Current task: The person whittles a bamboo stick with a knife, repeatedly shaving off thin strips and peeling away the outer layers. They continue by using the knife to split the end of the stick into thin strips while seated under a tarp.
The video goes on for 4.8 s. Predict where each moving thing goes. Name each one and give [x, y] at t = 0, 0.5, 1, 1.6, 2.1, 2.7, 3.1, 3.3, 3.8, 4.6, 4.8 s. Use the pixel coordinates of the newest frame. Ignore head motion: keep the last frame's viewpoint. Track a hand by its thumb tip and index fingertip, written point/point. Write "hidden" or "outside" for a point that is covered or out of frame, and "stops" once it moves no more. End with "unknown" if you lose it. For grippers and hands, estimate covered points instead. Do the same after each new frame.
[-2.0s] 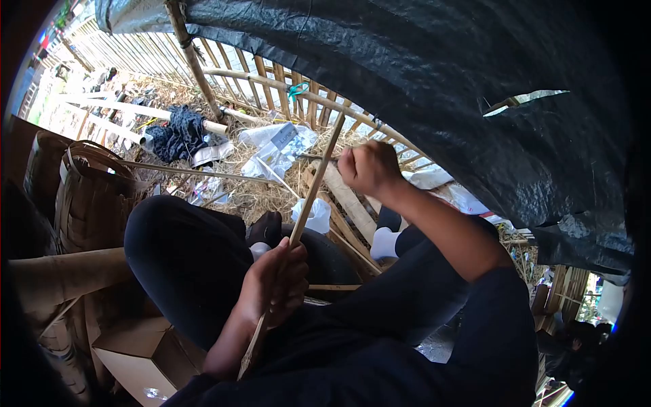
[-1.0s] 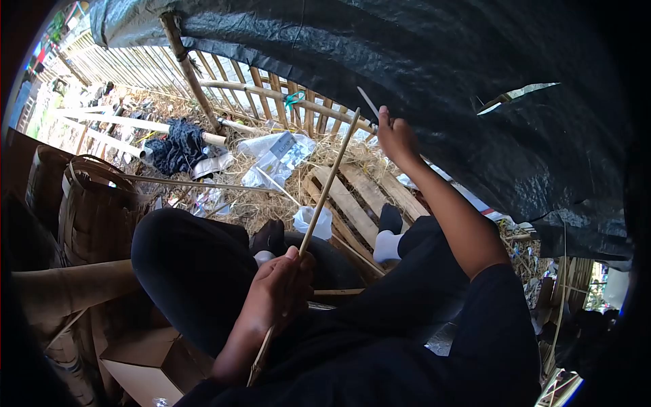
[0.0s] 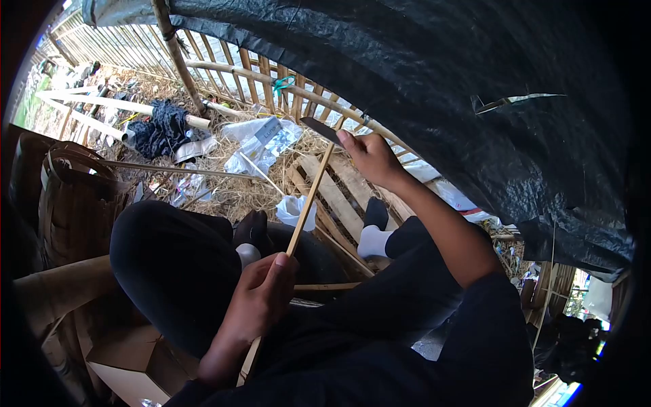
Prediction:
bamboo stick: [292, 248] [294, 237] [287, 237] [293, 233] [289, 229] [296, 223] [297, 221] [301, 221] [301, 222] [302, 231] [296, 225]
knife with pink handle: [337, 138] [331, 143] [322, 150] [319, 152] [301, 187] [310, 172] [306, 175] [325, 155] [311, 179] [322, 163] [316, 166]
left hand: [281, 250]/[294, 276] [284, 242]/[298, 268] [277, 243]/[292, 268] [281, 236]/[294, 262] [279, 227]/[291, 249] [281, 225]/[295, 244] [284, 225]/[296, 239] [285, 226]/[297, 243] [284, 226]/[298, 245] [290, 230]/[304, 251] [286, 227]/[301, 249]
right hand: [342, 130]/[359, 158] [340, 128]/[358, 157] [327, 146]/[346, 176] [327, 142]/[345, 172] [311, 179]/[325, 204] [319, 165]/[335, 195] [314, 173]/[328, 200] [328, 150]/[345, 185] [317, 176]/[337, 206] [326, 154]/[345, 185] [321, 164]/[341, 193]

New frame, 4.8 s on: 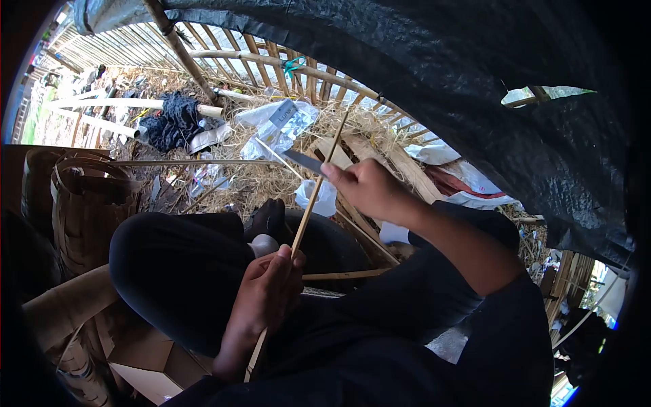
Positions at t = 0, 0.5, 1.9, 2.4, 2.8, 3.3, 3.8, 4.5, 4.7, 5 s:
bamboo stick: [298, 240] [298, 241] [294, 240] [293, 233] [306, 240] [319, 232] [306, 246] [311, 232] [320, 227] [314, 222]
knife with pink handle: [321, 169] [319, 171] [293, 211] [390, 98] [345, 140] [336, 145] [354, 135] [344, 174] [342, 182] [339, 172]
left hand: [286, 243]/[303, 265] [285, 243]/[302, 265] [279, 239]/[296, 262] [273, 237]/[294, 260] [296, 236]/[315, 258] [327, 237]/[335, 223] [301, 234]/[332, 242] [297, 223]/[309, 263] [312, 223]/[333, 249] [301, 218]/[323, 243]
right hand: [326, 168]/[351, 196] [324, 172]/[353, 201] [305, 207]/[330, 227] [393, 87]/[404, 126] [342, 144]/[363, 171] [332, 148]/[354, 168] [357, 124]/[369, 154] [348, 154]/[359, 180] [344, 164]/[363, 183] [352, 160]/[366, 186]

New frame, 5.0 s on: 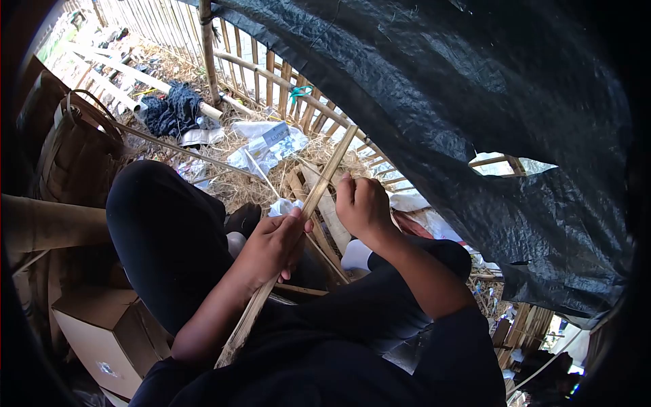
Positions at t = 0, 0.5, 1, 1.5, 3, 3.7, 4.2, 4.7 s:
bamboo stick: [306, 212] [309, 219] [306, 217] [306, 223] [293, 220] [294, 224] [285, 215] [282, 218]
knife with pink handle: [331, 182] [323, 181] [383, 164] hidden [327, 186] [336, 172] [320, 194] [337, 168]
left hand: [298, 205]/[309, 232] [298, 215]/[309, 240] [296, 206]/[319, 226] [296, 208]/[319, 224] [291, 215]/[300, 239] [290, 219]/[298, 239] [277, 209]/[293, 229] [275, 207]/[287, 228]
right hand: [344, 174]/[349, 198] [338, 172]/[347, 196] [373, 152]/[379, 190] unknown

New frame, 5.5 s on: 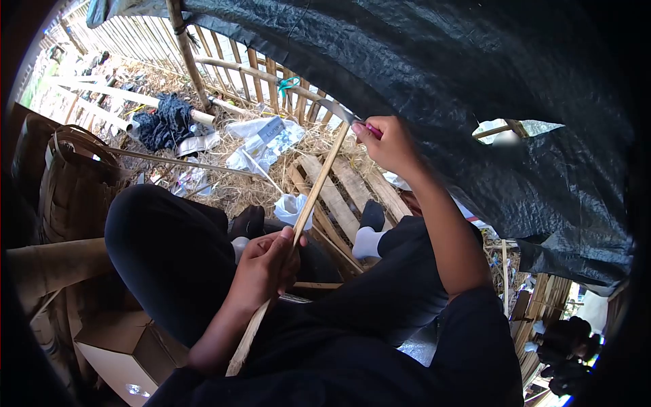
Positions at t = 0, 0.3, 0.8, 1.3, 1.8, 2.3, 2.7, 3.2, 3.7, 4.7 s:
bamboo stick: [298, 230] [295, 231] [281, 234] [279, 233] [281, 232] [281, 231] [280, 226] [280, 225] [281, 224] [276, 221]
knife with pink handle: [353, 120] [351, 113] [337, 120] [337, 125] [338, 113] [334, 122] [314, 148] stops
left hand: [287, 223]/[305, 245] [283, 223]/[301, 245] [273, 226]/[290, 245] [272, 225]/[289, 247] [272, 224]/[291, 245] [271, 224]/[289, 244] [271, 217]/[288, 237] [270, 216]/[287, 233] [272, 213]/[290, 232] [266, 210]/[284, 229]
right hand: [357, 129]/[367, 137] [350, 114]/[361, 129] [338, 120]/[346, 136] [340, 124]/[349, 140] [340, 114]/[351, 135] [333, 120]/[352, 142] [317, 150]/[337, 167] [312, 154]/[331, 173] [317, 144]/[334, 166] [315, 150]/[330, 175]

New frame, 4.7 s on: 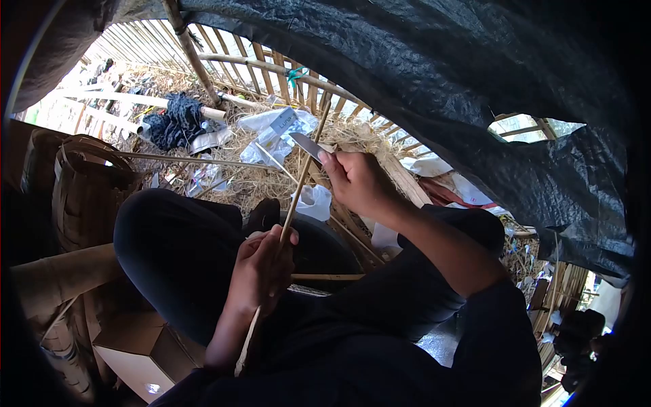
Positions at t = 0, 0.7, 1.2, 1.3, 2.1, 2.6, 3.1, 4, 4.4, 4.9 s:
knife with pink handle: [319, 155] [310, 168] [322, 156] [333, 140] [323, 151] [336, 137] [330, 140] [309, 169] [329, 145] [345, 130]
right hand: [322, 154]/[340, 178] [312, 167]/[336, 191] [325, 156]/[345, 176] [331, 148]/[350, 169] [327, 150]/[348, 175] [337, 138]/[353, 164] [337, 138]/[354, 168] [317, 160]/[339, 187] [333, 141]/[349, 176] [351, 131]/[352, 166]

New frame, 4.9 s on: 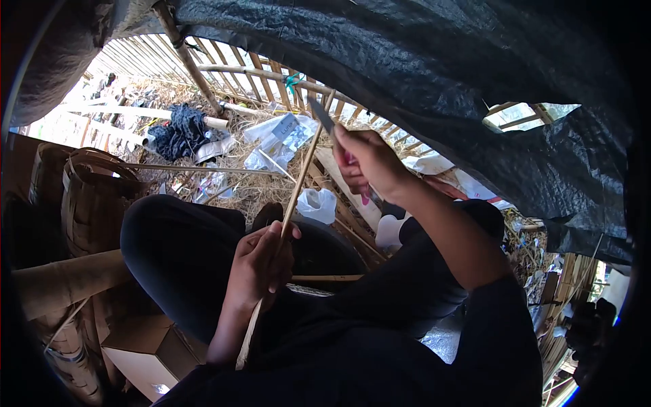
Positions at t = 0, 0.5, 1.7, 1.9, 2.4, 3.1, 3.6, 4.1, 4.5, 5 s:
bamboo stick: [285, 226] [273, 236] [269, 184] [271, 177] [254, 174] [265, 184] [261, 175] [261, 187] [251, 186] [257, 190]
knife with pink handle: [333, 129] [333, 122] [315, 122] [306, 127] [303, 97] [353, 50] [321, 49] [313, 67] [317, 56] [315, 65]
left hand: [274, 218]/[296, 235] [268, 213]/[289, 227] [266, 135]/[292, 168] [261, 136]/[287, 168] [242, 153]/[268, 182] [252, 156]/[278, 190] [250, 163]/[274, 194] [255, 178]/[279, 207] [242, 177]/[267, 208] [248, 182]/[272, 211]
right hand: [338, 130]/[341, 164] [335, 123]/[329, 127] [318, 100]/[327, 127] [309, 104]/[330, 127] [302, 73]/[324, 98] [356, 33]/[369, 56] [322, 46]/[326, 68] [310, 69]/[337, 95] [316, 58]/[338, 88] [313, 71]/[339, 102]

